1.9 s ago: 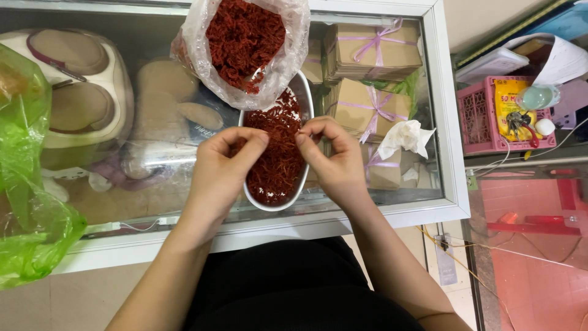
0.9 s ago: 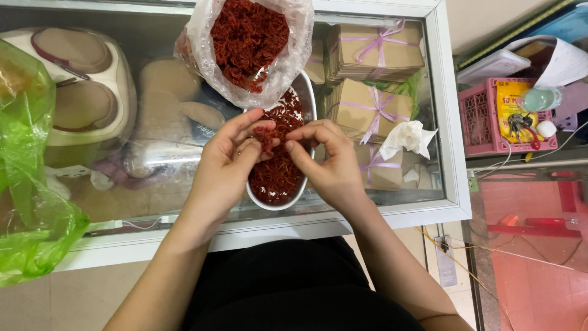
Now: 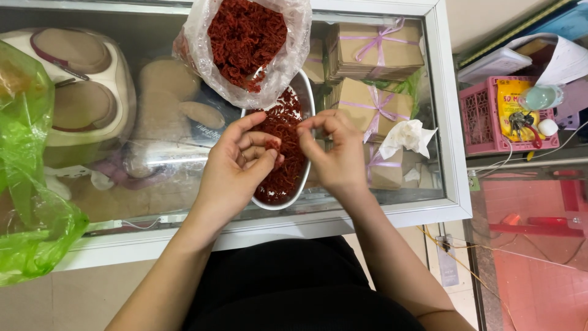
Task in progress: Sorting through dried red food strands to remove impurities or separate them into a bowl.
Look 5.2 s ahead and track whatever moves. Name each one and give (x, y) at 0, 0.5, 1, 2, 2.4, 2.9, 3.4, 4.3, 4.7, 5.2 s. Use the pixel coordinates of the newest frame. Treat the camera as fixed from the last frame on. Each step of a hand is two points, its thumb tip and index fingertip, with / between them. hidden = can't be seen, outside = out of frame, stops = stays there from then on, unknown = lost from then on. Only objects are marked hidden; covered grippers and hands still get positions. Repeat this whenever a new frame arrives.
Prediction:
clump of dried red strands: (273, 146) (272, 134) (272, 139) (275, 156) (279, 133) (277, 133) (285, 139) (284, 137) (291, 135) (263, 126)
left hand: (272, 153)/(263, 116) (260, 141)/(249, 109) (265, 145)/(254, 110) (272, 154)/(259, 111) (276, 144)/(275, 120) (267, 140)/(265, 123) (274, 148)/(276, 134) (268, 145)/(270, 133) (285, 155)/(285, 132) (262, 134)/(265, 123)
right hand: (301, 133)/(304, 129) (287, 144)/(284, 129) (281, 148)/(281, 134) (303, 133)/(301, 136) (295, 142)/(294, 142) (293, 146)/(290, 127) (298, 139)/(297, 137) (300, 136)/(300, 133) (304, 134)/(300, 131) (313, 130)/(309, 128)

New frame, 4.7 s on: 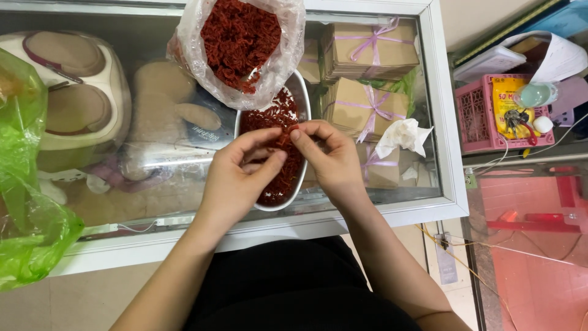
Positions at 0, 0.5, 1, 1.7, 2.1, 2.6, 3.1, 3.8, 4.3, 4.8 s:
clump of dried red strands: (286, 136) (257, 127) (277, 141) (256, 136) (267, 140) (261, 134) (278, 142) (274, 141) (278, 144) (286, 142)
left hand: (280, 156)/(280, 133) (256, 136)/(260, 125) (276, 150)/(276, 144) (260, 141)/(260, 137) (270, 146)/(267, 145) (260, 141)/(269, 130) (274, 153)/(280, 141) (263, 144)/(263, 137) (270, 149)/(270, 141) (270, 163)/(265, 154)
right hand: (298, 135)/(295, 132) (307, 131)/(304, 129) (287, 148)/(284, 140) (301, 135)/(299, 136) (295, 141)/(291, 138) (286, 148)/(287, 137) (288, 148)/(287, 141) (300, 142)/(300, 139) (289, 146)/(289, 143) (295, 139)/(295, 139)

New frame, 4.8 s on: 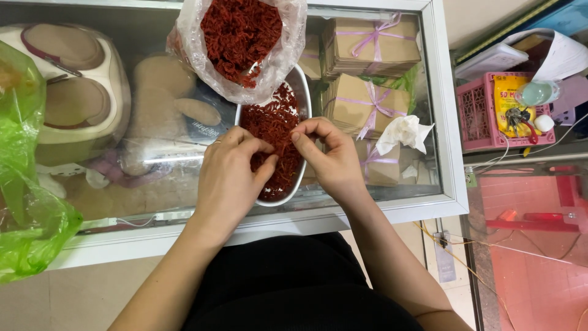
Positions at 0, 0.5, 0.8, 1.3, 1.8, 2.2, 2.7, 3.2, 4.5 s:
clump of dried red strands: (288, 141) (282, 142) (281, 141) (279, 143) (283, 149) (282, 141) (270, 147) hidden hidden
left hand: (272, 161)/(267, 152) (278, 151)/(275, 143) (276, 150)/(273, 147) (274, 147)/(274, 144) (277, 158)/(277, 154) (275, 154)/(273, 148) (267, 154)/(266, 152) (260, 149)/(247, 151) (279, 155)/(270, 149)
right hand: (297, 138)/(296, 137) (291, 144)/(290, 143) (291, 143)/(285, 145) (286, 151)/(285, 147) (292, 150)/(292, 150) (291, 147)/(291, 145) (297, 142)/(297, 140) (300, 136)/(300, 128) (288, 150)/(288, 143)

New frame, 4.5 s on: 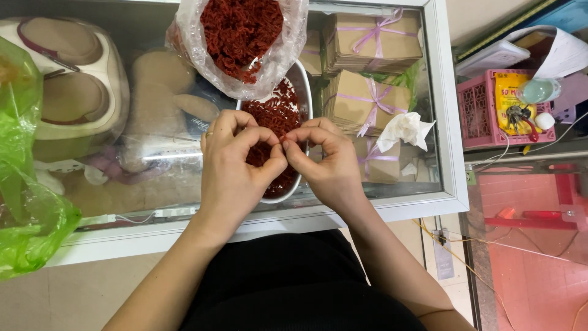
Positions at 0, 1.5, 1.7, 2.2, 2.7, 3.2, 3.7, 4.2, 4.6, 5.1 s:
small dried red strand piece: (280, 141) (280, 138) (279, 142) (252, 124) hidden hidden hidden hidden hidden hidden
left hand: (281, 152)/(271, 145) (275, 148)/(268, 141) (276, 152)/(267, 143) (248, 137)/(247, 134) (266, 143)/(251, 141) (259, 145)/(256, 137) (265, 148)/(263, 140) (274, 150)/(271, 143) (275, 154)/(271, 150) (276, 157)/(269, 150)
right hand: (290, 147)/(289, 140) (287, 145)/(285, 140) (287, 148)/(286, 144) (307, 127)/(304, 126) (293, 136)/(300, 132) (285, 155)/(288, 144) (285, 148)/(289, 140) (284, 151)/(289, 141) (285, 152)/(285, 146) (284, 159)/(287, 150)

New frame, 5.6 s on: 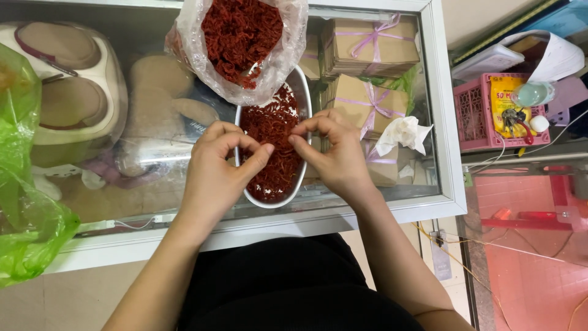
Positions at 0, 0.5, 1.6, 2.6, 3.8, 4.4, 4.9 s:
clump of dried red strands: hidden hidden (257, 90) (278, 136) (281, 143) (282, 148) (274, 140)
left hand: (268, 150)/(258, 149) (270, 155)/(262, 148) (247, 138)/(245, 118) (271, 145)/(272, 136) (275, 148)/(270, 145) (277, 153)/(273, 150) (263, 148)/(272, 138)
right hand: (294, 141)/(298, 133) (285, 125)/(283, 108) (265, 99)/(269, 90) (286, 146)/(285, 137) (299, 137)/(296, 136) (295, 143)/(298, 140) (298, 144)/(294, 141)

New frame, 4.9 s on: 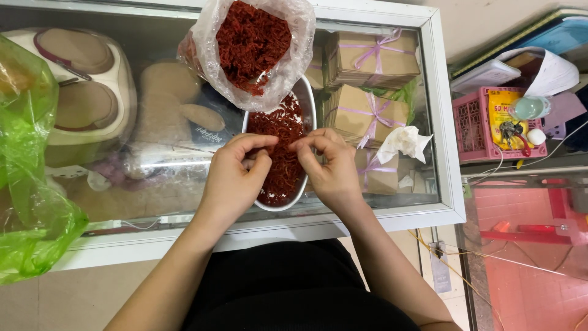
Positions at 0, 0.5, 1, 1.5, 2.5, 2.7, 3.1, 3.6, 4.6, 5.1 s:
clump of dried red strands: (278, 145) (267, 146) (280, 148) (276, 151) (281, 151) (287, 145) (288, 148) (281, 145) (282, 144) (285, 149)
left hand: (268, 153)/(276, 143) (263, 153)/(260, 116) (276, 157)/(270, 125) (275, 157)/(278, 135) (269, 152)/(270, 131) (279, 152)/(280, 141) (280, 155)/(282, 147) (270, 148)/(275, 140) (279, 156)/(277, 147) (279, 155)/(276, 156)
right hand: (302, 150)/(297, 146) (292, 158)/(290, 144) (286, 158)/(290, 146) (300, 147)/(303, 147) (295, 152)/(292, 151) (296, 152)/(297, 150) (297, 151)/(298, 149) (312, 138)/(308, 140) (295, 148)/(291, 146) (305, 142)/(300, 140)

